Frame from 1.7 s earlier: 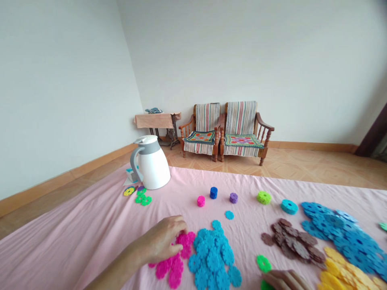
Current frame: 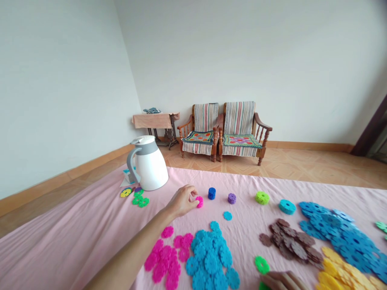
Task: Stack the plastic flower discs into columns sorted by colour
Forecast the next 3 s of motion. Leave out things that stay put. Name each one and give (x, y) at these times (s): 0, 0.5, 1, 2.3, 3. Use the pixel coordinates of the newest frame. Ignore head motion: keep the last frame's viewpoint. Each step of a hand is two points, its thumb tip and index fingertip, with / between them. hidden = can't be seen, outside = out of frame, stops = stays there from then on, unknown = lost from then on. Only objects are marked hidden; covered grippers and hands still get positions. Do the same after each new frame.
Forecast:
pink flower disc: hidden hidden (184, 242) (199, 197) (201, 197)
left hand: (197, 202)/(197, 198) (170, 231)/(178, 225) (185, 250)/(193, 246) (200, 208)/(205, 196) (201, 204)/(203, 203)

